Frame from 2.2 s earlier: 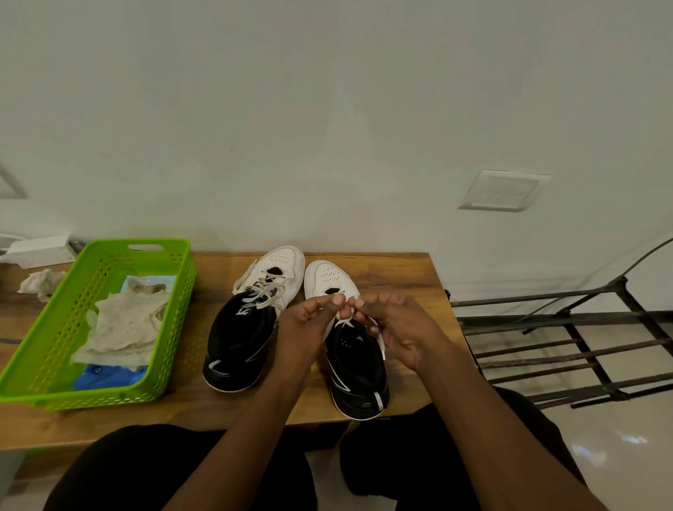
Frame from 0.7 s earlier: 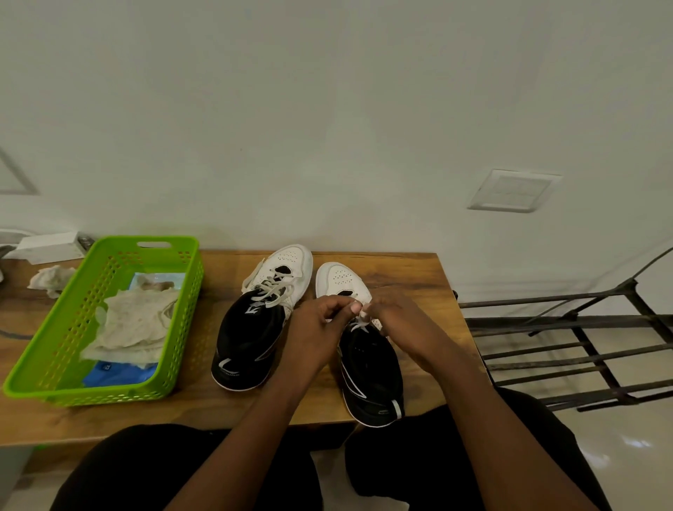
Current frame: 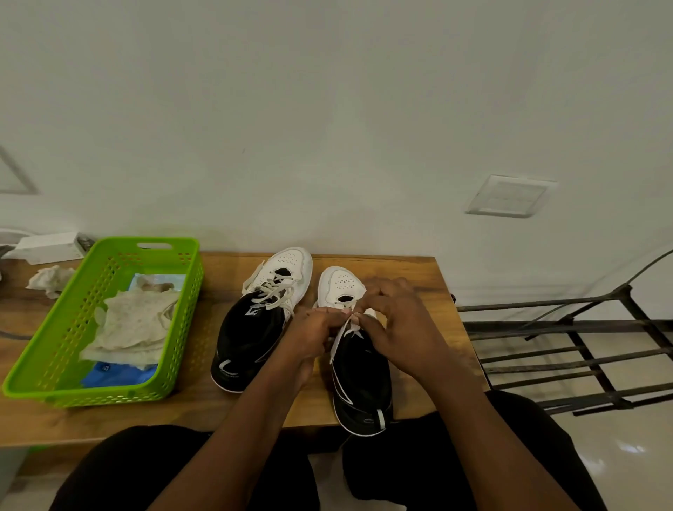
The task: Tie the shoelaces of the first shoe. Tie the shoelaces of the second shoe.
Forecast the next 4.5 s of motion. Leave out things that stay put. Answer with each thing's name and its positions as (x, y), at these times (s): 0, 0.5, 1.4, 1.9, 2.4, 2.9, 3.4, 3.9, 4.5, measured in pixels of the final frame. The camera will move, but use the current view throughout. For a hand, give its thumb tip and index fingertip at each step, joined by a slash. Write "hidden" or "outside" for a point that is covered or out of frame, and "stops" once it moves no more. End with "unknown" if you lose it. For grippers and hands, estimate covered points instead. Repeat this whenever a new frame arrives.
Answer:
white and black sneaker: (354, 351) (358, 349) (430, 305) stops
white and black sneaker: (261, 318) (261, 318) (268, 310) (338, 339) (343, 341) (337, 343) (332, 346) (325, 345) (329, 350)
left hand: (349, 315)/(357, 320) (337, 324)/(344, 334) (249, 330)/(237, 324) (337, 354)/(319, 332) (330, 310)/(332, 327) (273, 297)/(261, 301) (341, 357)/(324, 322) (307, 354)/(322, 310) (314, 315)/(325, 319)
right hand: (355, 315)/(355, 311) (363, 365)/(375, 347) (275, 328)/(284, 319) (349, 356)/(353, 336) (361, 333)/(354, 307) (353, 349)/(354, 339) (346, 340)/(353, 334) (373, 272)/(393, 292) (342, 313)/(361, 345)

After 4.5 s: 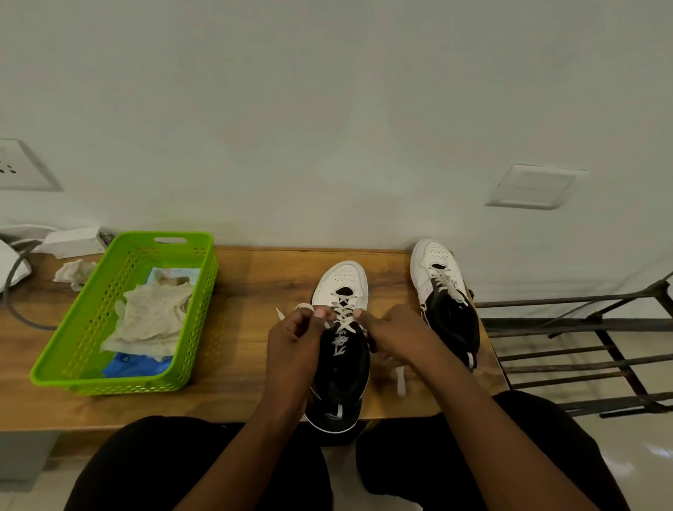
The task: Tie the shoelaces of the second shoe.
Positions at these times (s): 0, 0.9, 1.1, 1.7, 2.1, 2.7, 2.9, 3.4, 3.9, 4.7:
left hand: (324, 310)/(335, 315) (343, 264)/(350, 273) (346, 277)/(343, 281) (342, 274)/(347, 277) (282, 329)/(273, 344) (317, 321)/(318, 328) (312, 321)/(317, 326) (323, 290)/(337, 287) (351, 298)/(346, 288) (354, 310)/(347, 301)
right hand: (354, 309)/(372, 341) (343, 261)/(334, 272) (354, 258)/(355, 263) (346, 282)/(352, 293) (440, 284)/(455, 295) (360, 331)/(375, 335) (377, 318)/(391, 329) (362, 287)/(351, 290) (360, 294)/(360, 285) (354, 294)/(358, 296)

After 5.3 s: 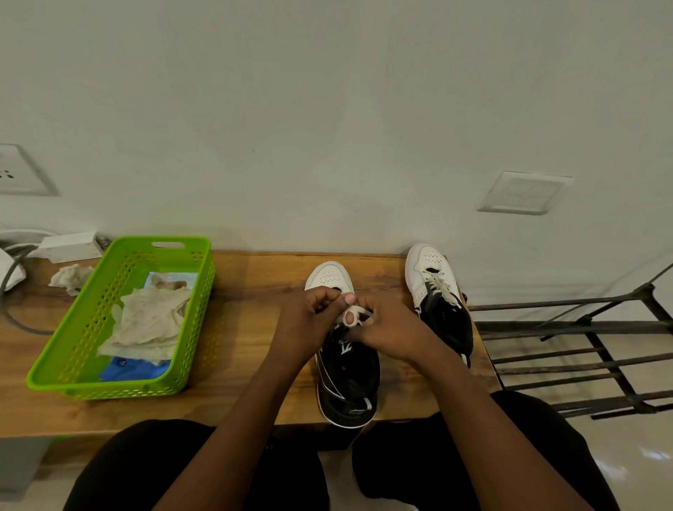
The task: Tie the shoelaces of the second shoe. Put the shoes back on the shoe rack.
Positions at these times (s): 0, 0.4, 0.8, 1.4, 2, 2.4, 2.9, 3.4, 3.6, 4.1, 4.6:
white and black sneaker: (440, 305) (440, 305) (440, 305) (427, 326) (368, 270) (523, 67) outside outside outside outside (662, 373)
white and black sneaker: (344, 346) (341, 344) (341, 344) (334, 330) (314, 300) (367, 202) (630, 109) outside outside outside (585, 389)
left hand: (350, 297)/(351, 305) (350, 293)/(353, 317) (316, 301)/(321, 316) (369, 392)/(352, 370) (344, 371)/(326, 349) (412, 257)/(371, 254) outside/(651, 146) outside outside outside (637, 444)/(618, 435)
right hand: (347, 332)/(346, 329) (346, 309)/(350, 308) (376, 333)/(391, 338) (404, 356)/(416, 335) (353, 364)/(359, 339) (433, 284)/(438, 274) outside outside outside outside (669, 460)/(647, 431)

